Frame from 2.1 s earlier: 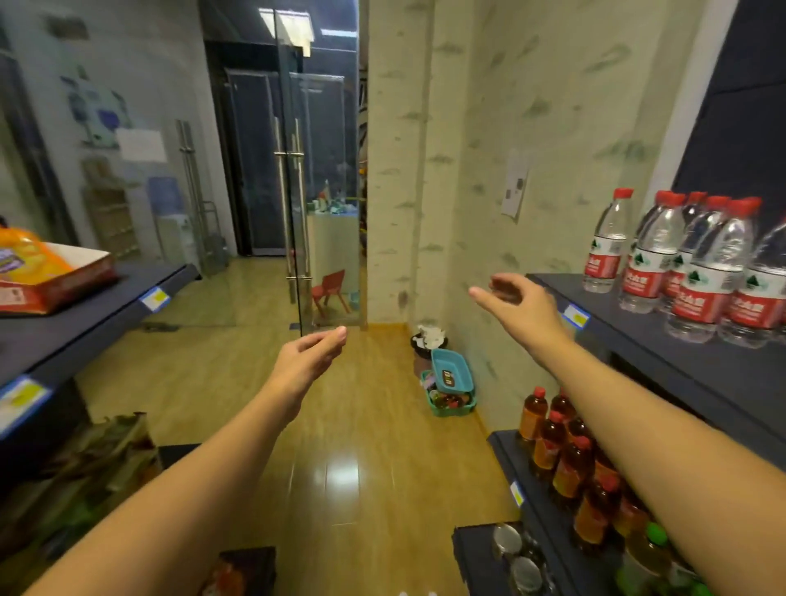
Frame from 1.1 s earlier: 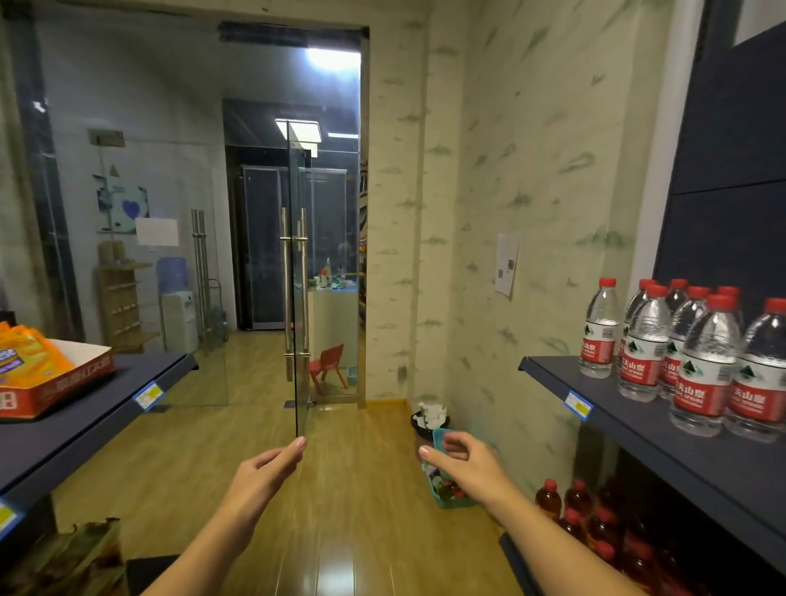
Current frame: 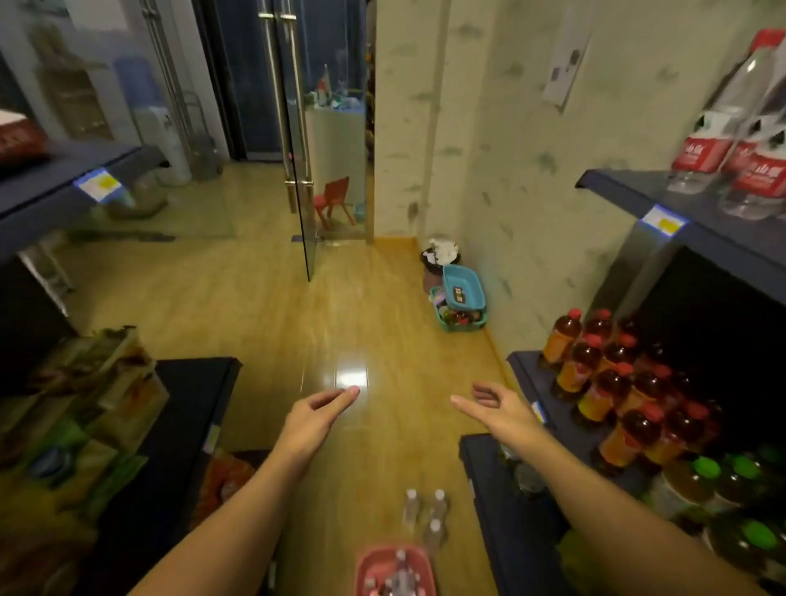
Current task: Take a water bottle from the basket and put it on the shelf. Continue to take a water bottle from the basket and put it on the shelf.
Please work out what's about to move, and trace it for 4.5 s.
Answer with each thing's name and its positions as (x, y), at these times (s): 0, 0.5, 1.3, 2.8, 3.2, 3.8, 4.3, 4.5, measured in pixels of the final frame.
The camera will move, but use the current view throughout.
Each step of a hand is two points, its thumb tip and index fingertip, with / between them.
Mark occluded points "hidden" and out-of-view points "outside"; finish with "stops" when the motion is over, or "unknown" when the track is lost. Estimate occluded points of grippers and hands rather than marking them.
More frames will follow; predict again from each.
white-capped clear water bottle: (403, 574) (403, 574) (403, 574) (409, 570) (398, 550) (427, 537) (443, 411) (428, 301)
left hand: (363, 392)/(355, 394) (367, 526)/(357, 534) outside outside outside (388, 549)/(366, 522) (419, 406)/(404, 377) (434, 320)/(411, 285)
right hand: (452, 402)/(473, 391) (427, 542)/(441, 534) outside outside outside (449, 538)/(459, 502) (507, 421)/(500, 366) (539, 351)/(509, 289)

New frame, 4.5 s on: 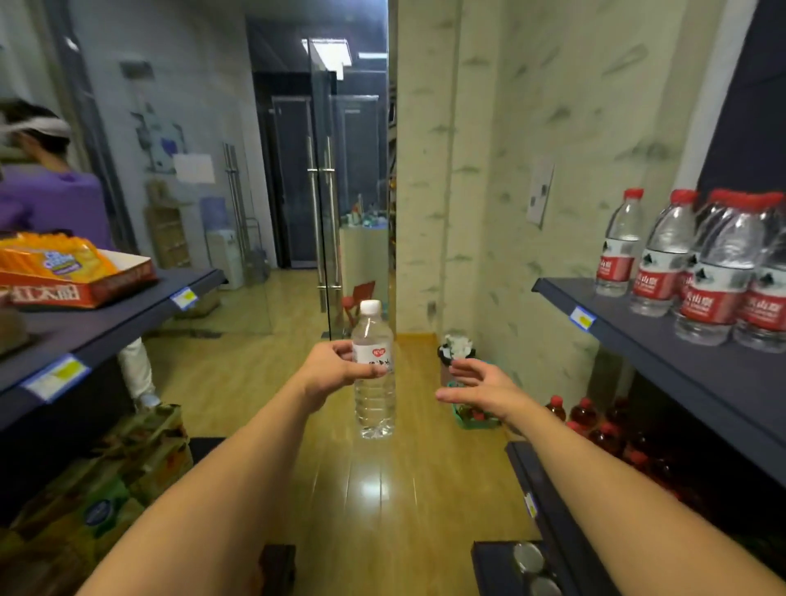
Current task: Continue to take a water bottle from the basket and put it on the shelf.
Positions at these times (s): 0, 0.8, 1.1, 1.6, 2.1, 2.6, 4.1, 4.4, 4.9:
white-capped clear water bottle: (373, 370) (429, 303) (475, 297) (759, 276) outside outside outside outside hidden
left hand: (382, 384)/(372, 362) (428, 313)/(428, 291) (468, 297)/(471, 278) (681, 276)/(680, 264) outside outside (731, 291)/(721, 283) (538, 300)/(533, 299) (376, 331)/(369, 330)
right hand: (439, 402)/(450, 367) (411, 331)/(420, 310) (454, 322)/(468, 303) (710, 306)/(744, 283) outside outside outside (616, 314)/(648, 302) (428, 348)/(449, 342)

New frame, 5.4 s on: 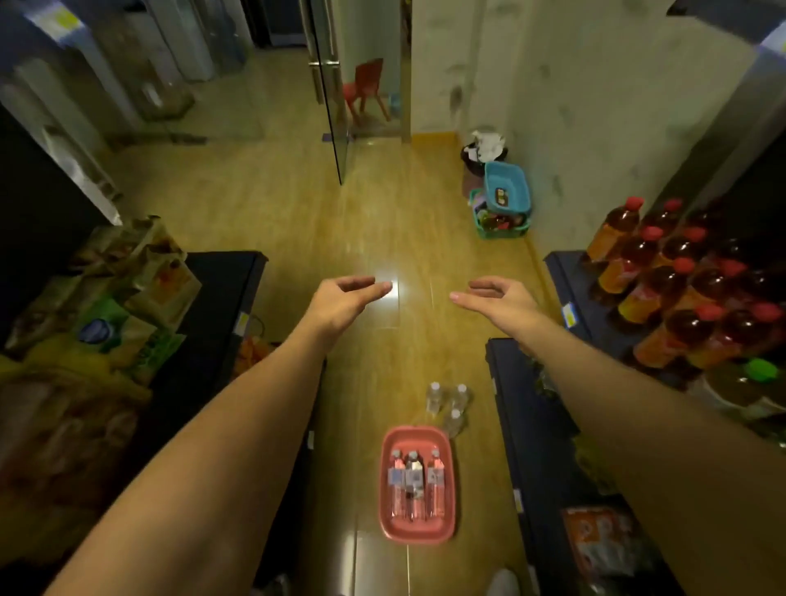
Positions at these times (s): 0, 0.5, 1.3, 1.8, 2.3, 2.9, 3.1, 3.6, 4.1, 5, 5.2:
white-capped clear water bottle: (436, 484) (436, 484) (436, 484) (437, 476) (440, 483) (416, 439) (413, 408) (432, 300) (673, 23) hidden hidden
left hand: (393, 288)/(377, 283) (403, 447)/(398, 445) (434, 482)/(425, 482) (444, 479)/(430, 480) (447, 489)/(436, 487) (425, 455)/(412, 440) (420, 418)/(410, 405) (457, 304)/(444, 288) (754, 9)/(696, 6) unknown
right hand: (450, 299)/(467, 289) (434, 446)/(443, 438) (445, 506)/(451, 502) (456, 506)/(464, 501) (465, 518)/(473, 510) (458, 488)/(466, 478) (456, 461)/(467, 455) (493, 360)/(499, 339) (673, 164)/(679, 124) unknown

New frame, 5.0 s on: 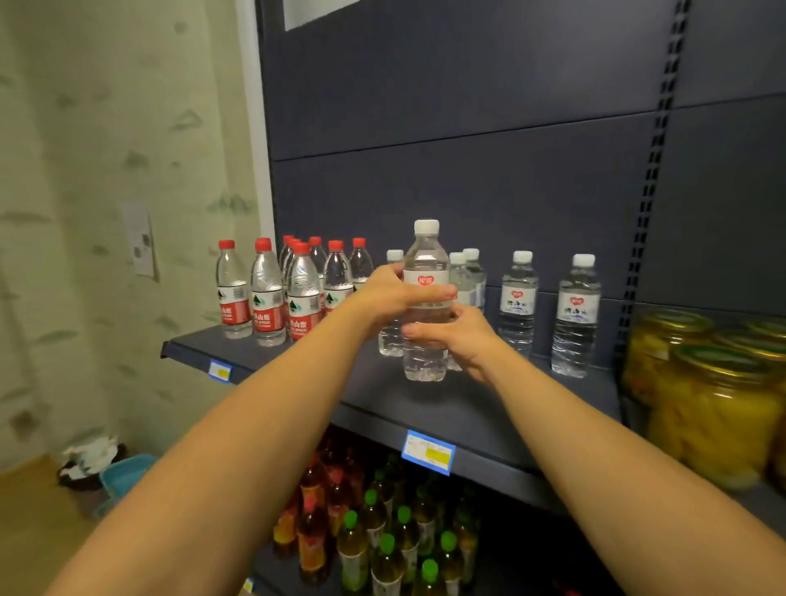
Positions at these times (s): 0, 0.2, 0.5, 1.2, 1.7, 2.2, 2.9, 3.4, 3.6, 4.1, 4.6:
white-capped clear water bottle: (425, 301) (480, 302) (517, 303) (511, 320) stops
left hand: (457, 299)/(438, 287) (445, 296)/(429, 283) (399, 310)/(391, 307) (399, 330)/(395, 326) (387, 330)/(386, 330) (339, 333)/(338, 328) (15, 468)/(8, 461) outside outside outside outside
right hand: (406, 338)/(413, 317) (454, 334)/(466, 312) (489, 326)/(507, 308) (488, 350)/(504, 328) (485, 354)/(501, 338) (499, 309)/(552, 289) (145, 408)/(180, 364) outside outside outside outside

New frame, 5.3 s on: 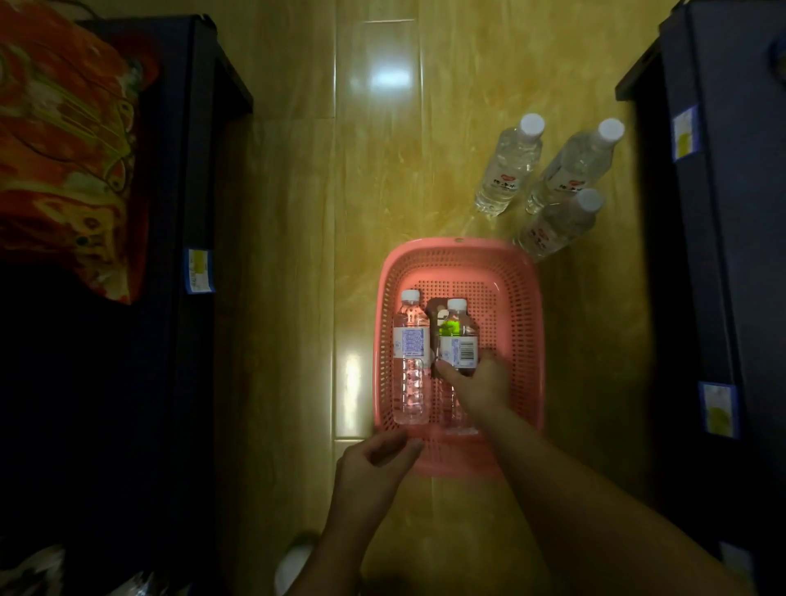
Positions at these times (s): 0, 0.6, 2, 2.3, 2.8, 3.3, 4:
white-capped clear water bottle: (459, 362) (463, 383) hidden hidden hidden hidden hidden
left hand: (418, 449)/(407, 430) (442, 401)/(423, 383) unknown
right hand: (437, 364)/(456, 361) (453, 380)/(452, 378) unknown

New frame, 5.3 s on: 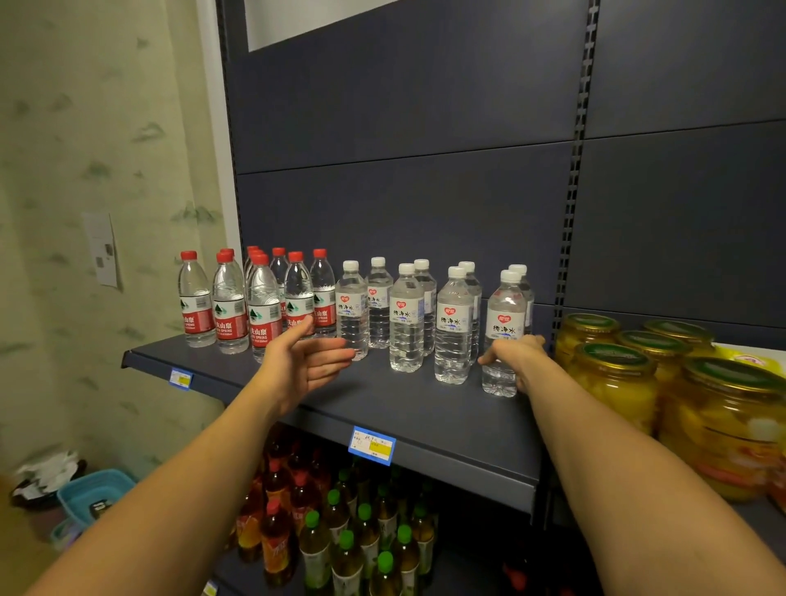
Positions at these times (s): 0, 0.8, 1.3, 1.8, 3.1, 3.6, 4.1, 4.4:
white-capped clear water bottle: (504, 333) (468, 366) hidden hidden hidden hidden hidden hidden
left hand: (316, 321)/(346, 347) (28, 441)/(50, 457) outside outside outside outside outside outside
right hand: (472, 363)/(519, 349) (190, 358)/(215, 352) (66, 416)/(91, 423) (14, 454)/(44, 472) outside outside outside outside

